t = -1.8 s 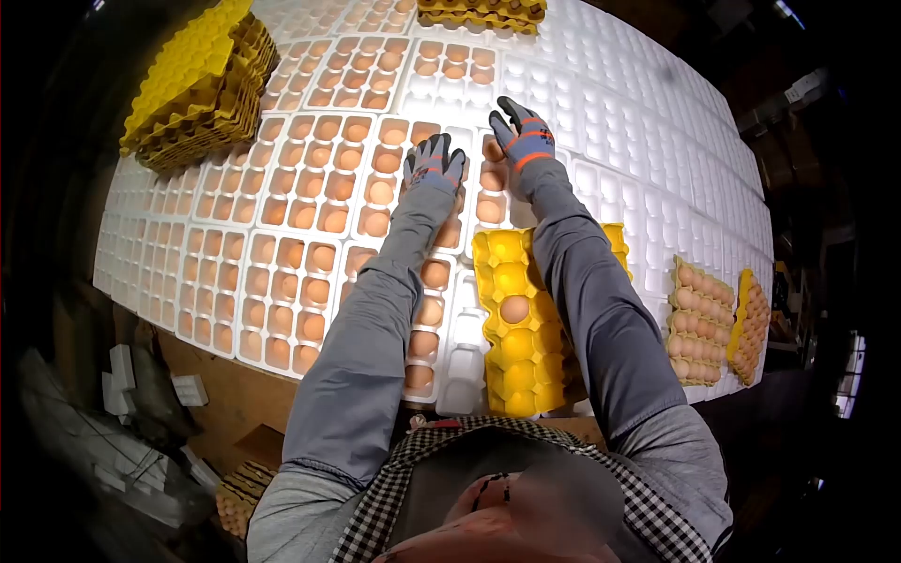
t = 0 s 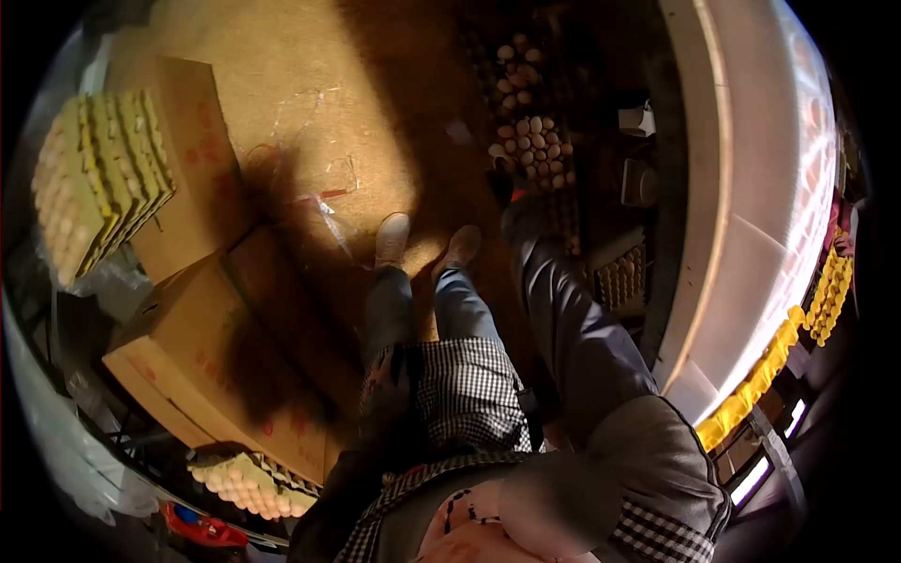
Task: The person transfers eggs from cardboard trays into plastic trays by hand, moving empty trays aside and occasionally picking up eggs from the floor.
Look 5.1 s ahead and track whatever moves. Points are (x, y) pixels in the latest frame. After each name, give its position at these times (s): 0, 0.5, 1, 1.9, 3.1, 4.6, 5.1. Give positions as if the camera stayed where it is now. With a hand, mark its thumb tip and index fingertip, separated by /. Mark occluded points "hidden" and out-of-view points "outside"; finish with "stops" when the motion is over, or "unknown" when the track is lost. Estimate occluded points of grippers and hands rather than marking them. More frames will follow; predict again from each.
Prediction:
single brown egg: (503, 165) (579, 147) hidden hidden hidden hidden hidden
handful of brown eggs: hidden hidden hidden hidden (690, 492) (656, 490) (667, 408)
handful of brown eggs: hidden hidden hidden hidden (685, 500) (667, 499) (662, 419)
left hand: (406, 368)/(390, 354) (415, 361)/(414, 342) (427, 358)/(424, 335) (768, 370)/(798, 334) (773, 398)/(791, 389) (688, 520)/(679, 508) (690, 467)/(718, 455)
right hand: (509, 162)/(507, 158) (573, 141)/(583, 149) (490, 420)/(503, 392) unknown

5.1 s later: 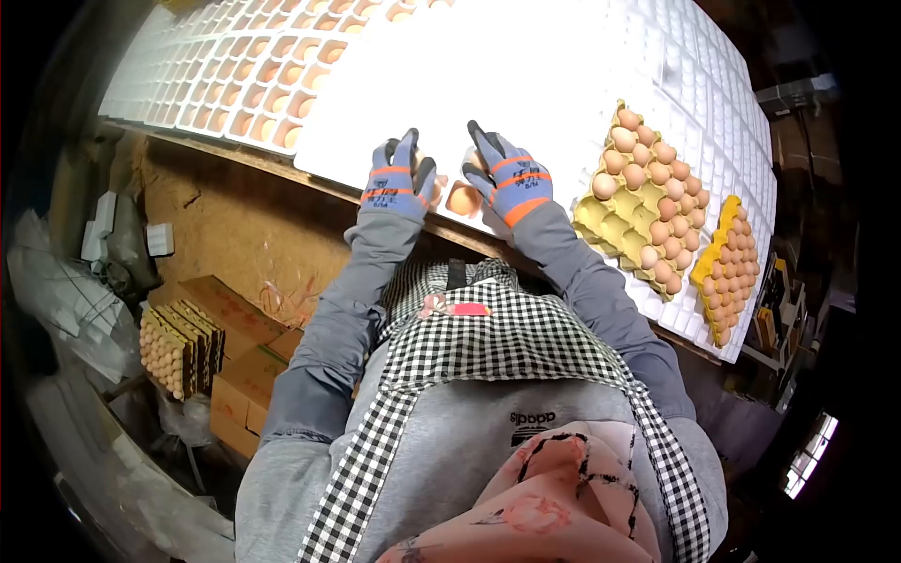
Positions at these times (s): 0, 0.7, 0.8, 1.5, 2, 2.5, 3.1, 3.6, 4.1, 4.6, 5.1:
handful of brown eggs: (420, 176) (420, 156) stops
handful of brown eggs: (472, 183) (458, 168) stops
handful of brown eggs: hidden (629, 156) (613, 176) (647, 137) (527, 201) (345, 158) (364, 98) (390, 120) stops
handful of brown eggs: hidden (637, 179) (672, 184) (662, 166) (620, 181) (411, 105) (415, 112) stops
handful of brown eggs: hidden hidden hidden hidden hidden hidden (696, 264) (726, 293) (726, 276) (731, 266) (518, 164)
handful of brown eggs: hidden hidden hidden hidden hidden hidden hidden (659, 263) (663, 254) (689, 236) (484, 206)
left hand: (435, 172)/(418, 132) (600, 205)/(628, 174) (606, 186)/(615, 151) (629, 143)/(653, 131) (503, 166)/(540, 172) (364, 158)/(336, 136) (387, 83)/(370, 61) (641, 274)/(669, 255) (653, 281)/(676, 267) (686, 253)/(695, 232) (515, 230)/(499, 193)
right hand: (467, 180)/(470, 145) (643, 193)/(650, 158) (676, 184)/(677, 164) (660, 194)/(671, 159) (666, 167)/(611, 146) (394, 108)/(390, 80) (628, 209)/(633, 184) (715, 289)/(719, 268) (719, 268)/(729, 241) (753, 261)/(732, 238) (525, 177)/(518, 139)

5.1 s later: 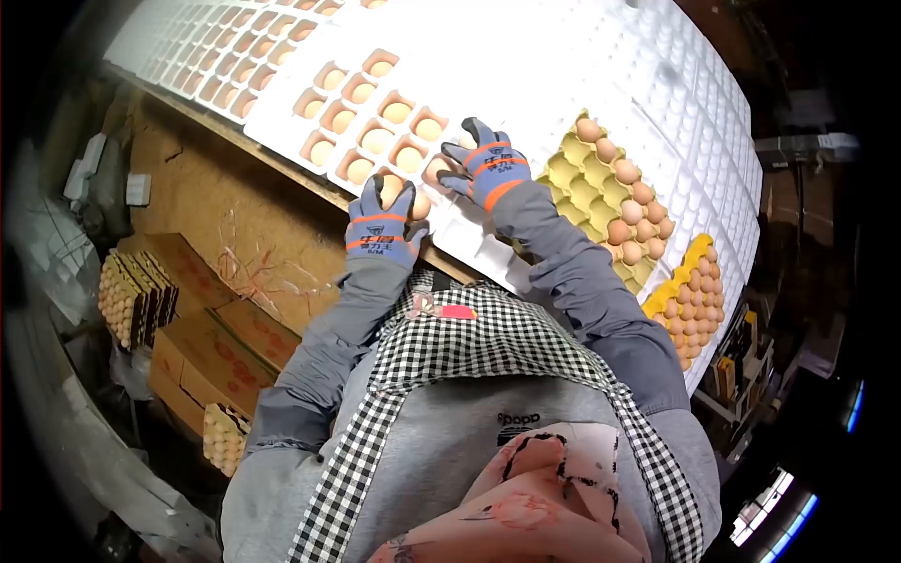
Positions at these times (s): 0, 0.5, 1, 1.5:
handful of brown eggs: (450, 159) (443, 177) stops
handful of brown eggs: (401, 196) (437, 89) (471, 106) (471, 106)
handful of brown eggs: (625, 231) (625, 231) (626, 234) (645, 225)
handful of brown eggs: (649, 238) (649, 238) (652, 257) (698, 271)
left hand: (428, 225)/(415, 183) (442, 73)/(441, 52) (599, 274)/(627, 250) (625, 243)/(651, 223)
right hand: (451, 172)/(452, 132) (514, 135)/(520, 105) (642, 269)/(652, 241) (676, 260)/(685, 230)

